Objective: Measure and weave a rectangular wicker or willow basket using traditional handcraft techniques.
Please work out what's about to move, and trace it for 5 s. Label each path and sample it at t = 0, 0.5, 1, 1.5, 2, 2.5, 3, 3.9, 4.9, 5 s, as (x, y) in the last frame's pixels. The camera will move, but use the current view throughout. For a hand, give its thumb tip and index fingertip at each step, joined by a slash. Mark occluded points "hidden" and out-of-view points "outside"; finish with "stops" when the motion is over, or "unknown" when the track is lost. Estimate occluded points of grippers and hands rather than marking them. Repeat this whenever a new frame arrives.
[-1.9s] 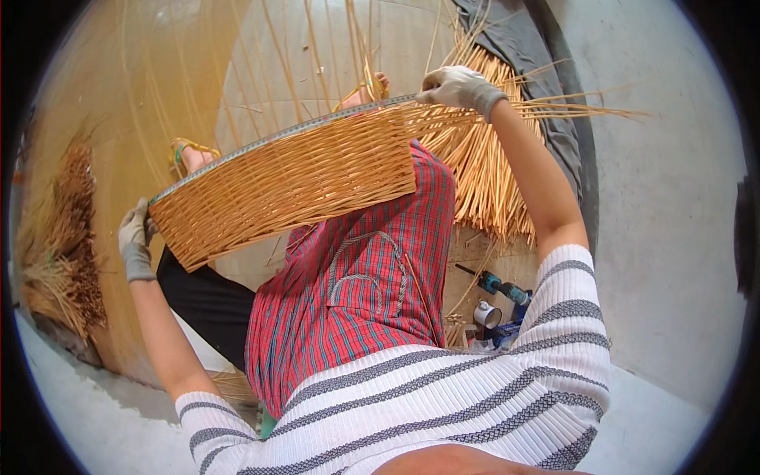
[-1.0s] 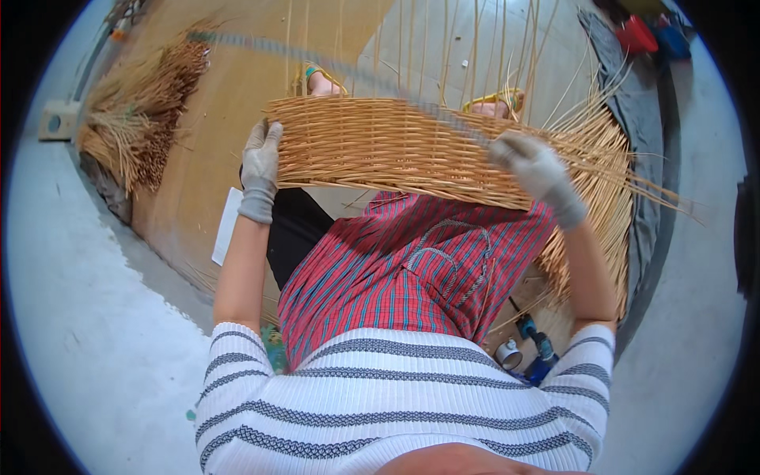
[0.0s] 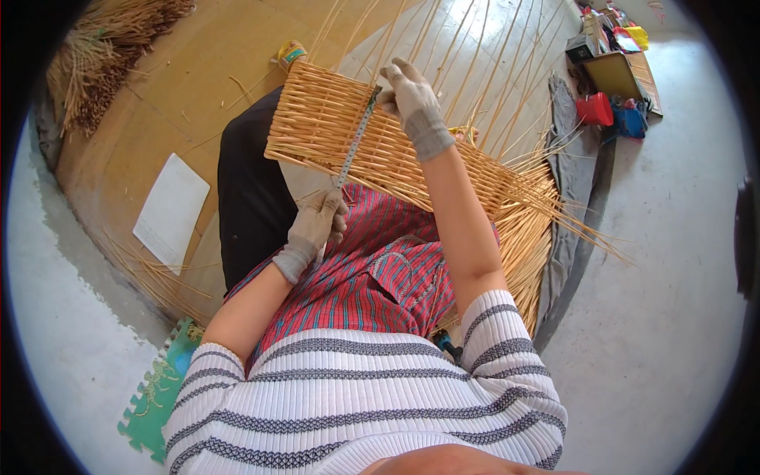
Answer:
rectangular wicker basket: (386, 140) (376, 148) (372, 146) (373, 146) (372, 146) (373, 145) (378, 144) (380, 142) stops
blue and white tape measure: (336, 190) (334, 195) (332, 209) (330, 208) (331, 209) (335, 208) (359, 216) (369, 219) (379, 224) (380, 223)
left hand: (335, 191)/(342, 212) (336, 190)/(344, 208) (336, 185)/(347, 189) (334, 181)/(345, 190) (336, 181)/(347, 188) (337, 182)/(348, 190) (363, 189)/(373, 197) (376, 194)/(384, 202) (388, 200)/(395, 207) (389, 200)/(396, 207)
right hand: (393, 66)/(390, 63) (370, 78)/(362, 74) (370, 77)/(361, 72) (372, 77)/(363, 72) (371, 78)/(368, 66) (367, 79)/(364, 70) (389, 89)/(398, 91) (400, 96)/(408, 91) (413, 100)/(419, 92) (415, 101)/(422, 93)

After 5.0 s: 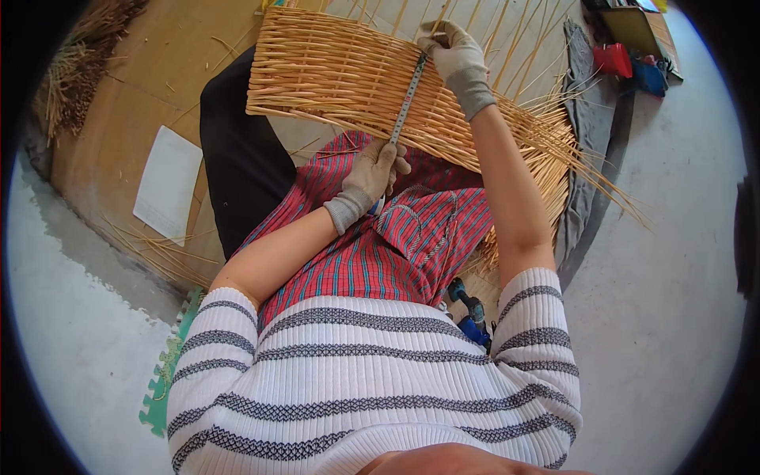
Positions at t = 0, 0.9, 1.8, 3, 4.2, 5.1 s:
rectangular wicker basket: (386, 85) (387, 91) (398, 90) (454, 57) (450, 73) (422, 32)
blue and white tape measure: (385, 171) (408, 176) (476, 210) (527, 62) (524, 94) (449, 31)
left hand: (394, 145)/(402, 153) (416, 151)/(424, 160) (504, 122)/(516, 97) outside outside (416, 19)/(415, 9)
right hand: (417, 37)/(424, 29) (438, 54)/(446, 53) (511, 201)/(489, 194) (553, 50)/(532, 40) (560, 88)/(529, 73) (481, 16)/(464, 13)

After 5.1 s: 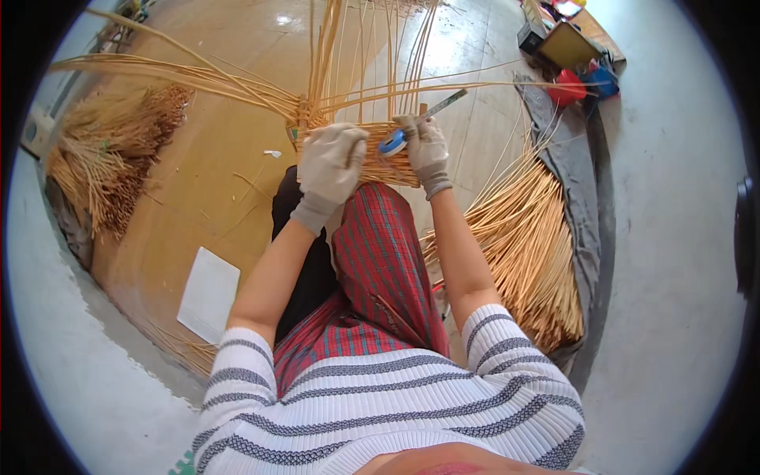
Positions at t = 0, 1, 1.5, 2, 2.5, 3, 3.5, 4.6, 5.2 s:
rectangular wicker basket: (370, 152) (357, 150) (356, 143) (355, 141) (354, 138) (353, 142) (355, 143) (351, 140) (346, 196)
blue and white tape measure: (393, 142) (465, 207) (520, 431) hidden hidden hidden (543, 325) (427, 344) (427, 344)
left hand: (359, 145)/(358, 137) (327, 176)/(324, 146) (322, 170)/(322, 144) unknown
right hand: (409, 120)/(400, 122) (508, 180)/(478, 185) (619, 452)/(582, 468) (611, 453)/(583, 465) (611, 439)/(587, 453) (479, 252)/(494, 251) (556, 296)/(554, 301) (381, 177)/(403, 169) (386, 251)/(396, 245)

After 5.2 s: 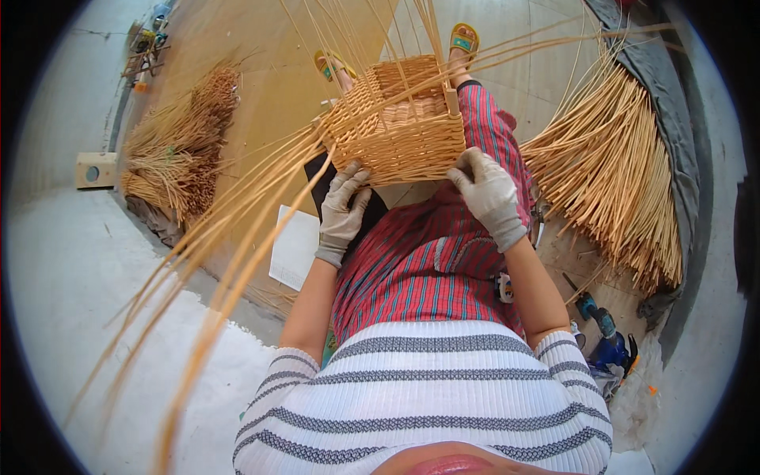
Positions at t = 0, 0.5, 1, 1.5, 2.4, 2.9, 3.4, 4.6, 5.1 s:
rectangular wicker basket: (395, 122) (398, 123) (364, 134) (377, 126) (383, 117) (377, 117) (386, 120) (392, 118) (400, 124)
left hand: (368, 193)/(365, 172) (375, 186)/(368, 166) (321, 183)/(323, 182) (330, 209)/(323, 178) (365, 164)/(344, 150) (380, 158)/(361, 141) (375, 153)/(361, 141) (421, 134)/(423, 141) (416, 140)/(409, 134)
right hand: (450, 173)/(462, 167) (431, 186)/(441, 180) (366, 245)/(358, 232) (326, 311)/(332, 286) (474, 132)/(470, 131) (458, 132)/(462, 128) (426, 103)/(424, 83) (435, 81)/(427, 41) (472, 164)/(460, 162)

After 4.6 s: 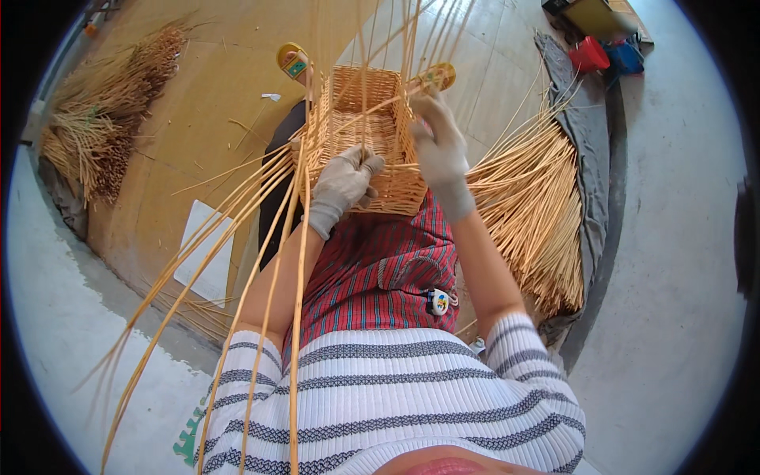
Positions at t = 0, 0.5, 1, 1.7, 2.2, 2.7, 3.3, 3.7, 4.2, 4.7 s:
left hand: (381, 158)/(375, 164) (376, 163)/(368, 154) (308, 183)/(288, 162) (298, 204)/(288, 178) (348, 166)/(323, 138) (346, 146)/(347, 152) (369, 152)/(350, 148) (407, 144)/(400, 157) (267, 200)/(259, 190) (266, 209)/(264, 193)
right hand: (420, 115)/(433, 77) (429, 199)/(417, 194) (308, 85)/(317, 46) (314, 294)/(282, 301) (439, 152)/(444, 141) (380, 81)/(385, 37) (456, 161)/(470, 140) (459, 90)/(468, 74) (366, 176)/(361, 161) (257, 308)/(230, 294)

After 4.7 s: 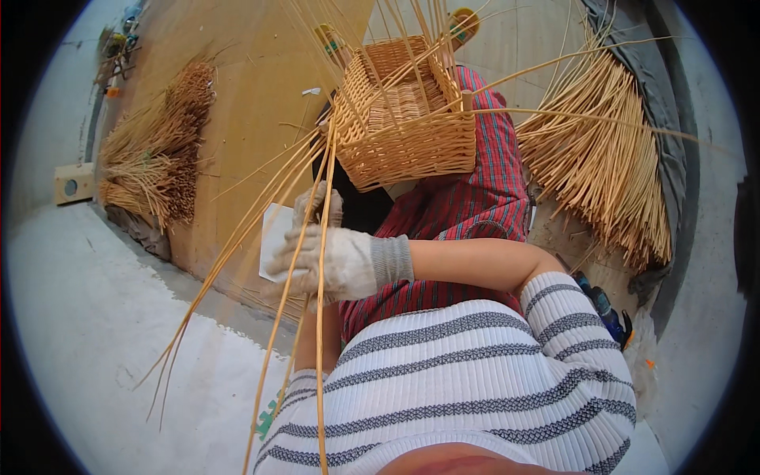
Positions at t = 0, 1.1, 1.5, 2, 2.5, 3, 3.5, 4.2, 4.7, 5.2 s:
left hand: (316, 197)/(311, 183) (338, 139)/(345, 108) (360, 133)/(334, 115) (419, 113)/(416, 125) (387, 167)/(373, 144) (359, 167)/(333, 142) (358, 162)/(336, 136) (357, 166)/(334, 145) (363, 170)/(338, 147) (363, 167)/(340, 143)
right hand: (313, 291)/(283, 280) (347, 42)/(343, 28) (474, 103)/(487, 75) (432, 55)/(427, 28) (405, 150)/(401, 131) (339, 94)/(370, 94) (346, 100)/(351, 88) (353, 113)/(346, 73) (353, 127)/(344, 79) (323, 69)/(347, 23)

